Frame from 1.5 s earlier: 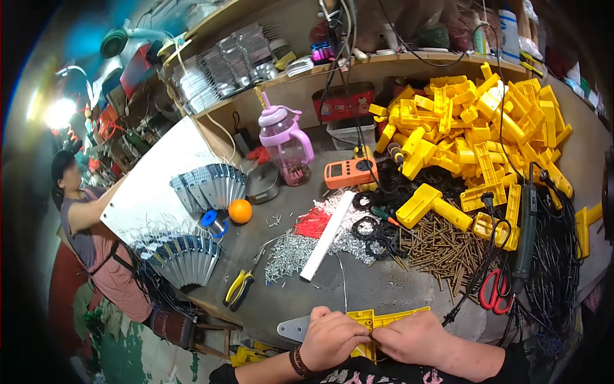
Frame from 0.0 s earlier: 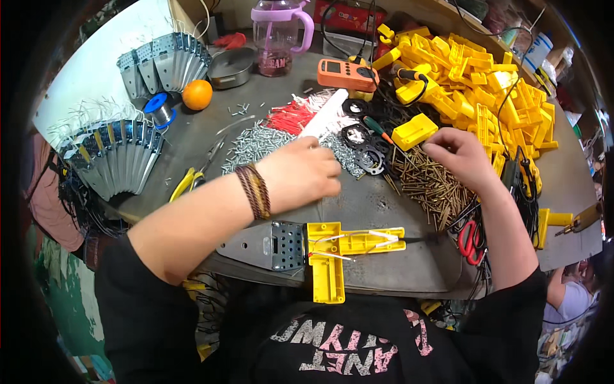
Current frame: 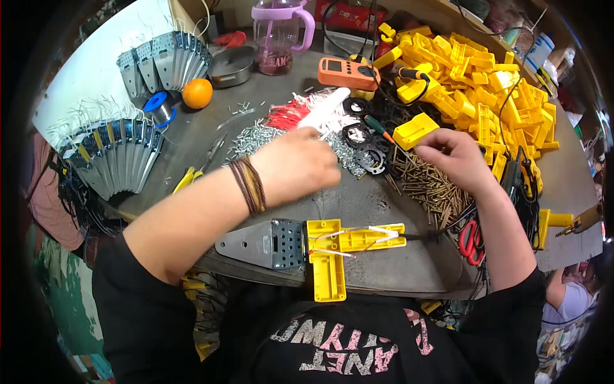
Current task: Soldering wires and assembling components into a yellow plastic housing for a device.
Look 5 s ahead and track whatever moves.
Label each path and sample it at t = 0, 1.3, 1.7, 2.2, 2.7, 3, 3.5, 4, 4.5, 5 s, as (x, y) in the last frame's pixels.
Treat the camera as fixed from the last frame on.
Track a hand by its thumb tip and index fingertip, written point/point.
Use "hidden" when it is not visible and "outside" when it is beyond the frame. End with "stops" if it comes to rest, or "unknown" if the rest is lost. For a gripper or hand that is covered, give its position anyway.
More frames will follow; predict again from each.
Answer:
black and yellow soldering iron: (411, 73) (426, 67) (412, 154) (399, 154) (398, 152) (398, 152) (406, 165) (407, 169) (411, 167) (431, 158)
strand of solder wire: (236, 117) (215, 166) (227, 164) (229, 161) (228, 161) (228, 161) (235, 183) (235, 187) (234, 185) (224, 124)
left hand: (320, 179)/(323, 175) (296, 229)/(303, 221) (307, 220)/(316, 213) (311, 218)/(315, 213) (311, 217)/(316, 212) (311, 219)/(317, 214) (323, 247)/(323, 240) (328, 248)/(327, 240) (326, 249)/(325, 242) (284, 180)/(292, 161)
right hand: (421, 156)/(421, 151) (427, 62)/(432, 54) (445, 105)/(428, 111) (422, 110)/(410, 115) (422, 110)/(410, 115) (423, 108)/(409, 114) (428, 108)/(410, 116) (438, 109)/(415, 115) (443, 110)/(418, 115) (467, 104)/(443, 103)

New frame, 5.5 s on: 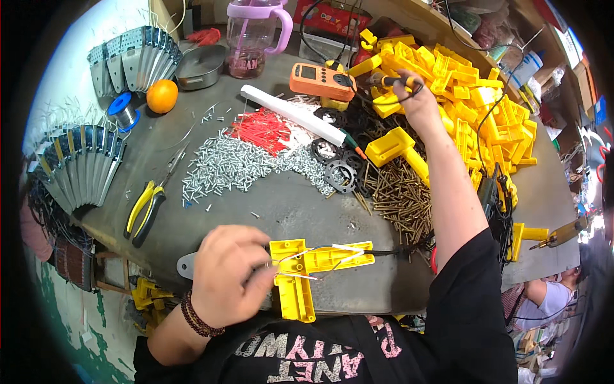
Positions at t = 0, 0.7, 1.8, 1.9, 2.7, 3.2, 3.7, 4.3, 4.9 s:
yellow housing with metal heating plate: (290, 267) (293, 271) (290, 274) (291, 275) (296, 281) (282, 280) (289, 285) (293, 294) (286, 305)
green-handled screwdriver: (355, 146) (355, 146) (355, 146) (355, 146) (355, 146) (342, 139) (424, 203) (399, 279) (315, 275)
black power cord: (405, 252) (385, 239) (377, 250) (381, 249) (421, 228) (396, 253) stops
left hand: (277, 276)/(271, 253) (294, 276)/(287, 273) (291, 273)/(288, 272) (291, 272)/(286, 273) (285, 274)/(288, 263) (276, 260)/(287, 251) (290, 266)/(299, 252) (293, 277)/(305, 264) (293, 285)/(296, 234)
right hand: (397, 80)/(402, 72) (351, 263)/(351, 252) (340, 264)/(340, 253) (341, 263)/(341, 254) (337, 271)/(336, 257) (343, 144)/(350, 135) (410, 218)/(397, 205) (501, 273)/(365, 312) (324, 280)/(305, 296)

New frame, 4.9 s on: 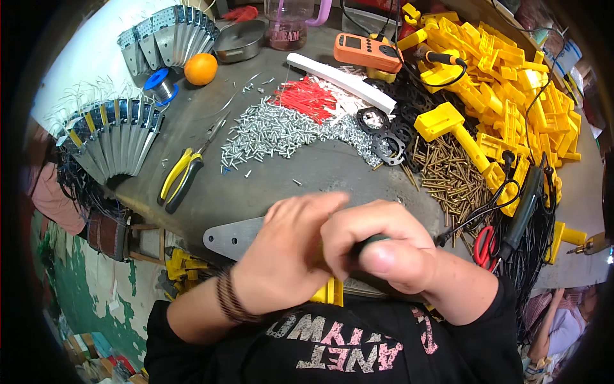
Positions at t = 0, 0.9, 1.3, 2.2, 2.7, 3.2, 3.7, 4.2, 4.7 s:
yellow housing with metal heating plate: (326, 280) (357, 234) (324, 232) (322, 234) (334, 234) (331, 235) (322, 246) (318, 238) (321, 237)
yellow plastic housing cover: (451, 127) (451, 127) (451, 127) (443, 118) (474, 104) (472, 235) (343, 241) (334, 242) (362, 234)
green-handled screwdriver: (368, 246) (407, 92) (407, 92) hidden hidden hidden hidden hidden hidden
black power cord: (462, 225) (432, 238) (463, 209) (464, 216) stops
left hand: (336, 259)/(347, 201) (355, 279)/(357, 262) (352, 276)/(341, 267) (329, 247)/(329, 232) (335, 244)/(331, 233) (330, 246)/(331, 232) (326, 231)/(321, 196) (326, 228)/(321, 202) (370, 241)/(383, 195)
right hand: (380, 252)/(350, 272) (431, 247)/(440, 228) (410, 235)/(415, 225) (447, 128)/(449, 99) (477, 130)/(488, 105) (425, 247)/(434, 192) (371, 242)/(365, 207) (350, 197)/(368, 207) (446, 174)/(451, 169)

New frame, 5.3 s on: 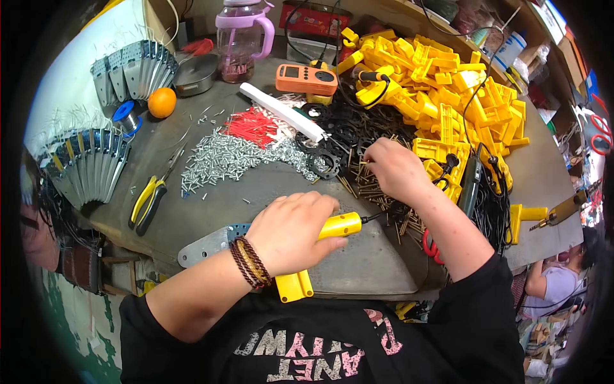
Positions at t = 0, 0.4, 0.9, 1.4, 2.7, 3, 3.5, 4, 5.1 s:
yellow housing with metal heating plate: (283, 248) (266, 251) stops
yellow plastic housing cover: (309, 242) (290, 253) stops
left hand: (335, 237)/(328, 208) (316, 208)/(312, 189) (318, 206)/(320, 199) (323, 219)/(336, 197) (326, 217)/(325, 206) (315, 218)/(325, 201) (213, 196)/(205, 192) (288, 306)/(288, 295) (281, 306)/(282, 291)
right hand: (369, 171)/(369, 162) (355, 223)/(353, 212) (331, 252)/(323, 245) (328, 249)/(314, 242) (362, 248)/(362, 236) (293, 160)/(296, 159) (261, 200)/(266, 192) (324, 293)/(314, 288) (269, 179)/(271, 173)

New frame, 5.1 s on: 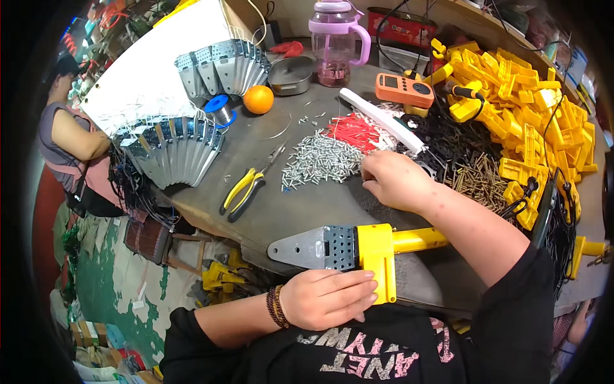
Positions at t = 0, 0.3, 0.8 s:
left hand: (365, 306)/(371, 292) (299, 182)/(292, 176) (374, 217)/(376, 210)
right hand: (371, 184)/(373, 178) (383, 185)/(379, 179) (422, 214)/(415, 207)

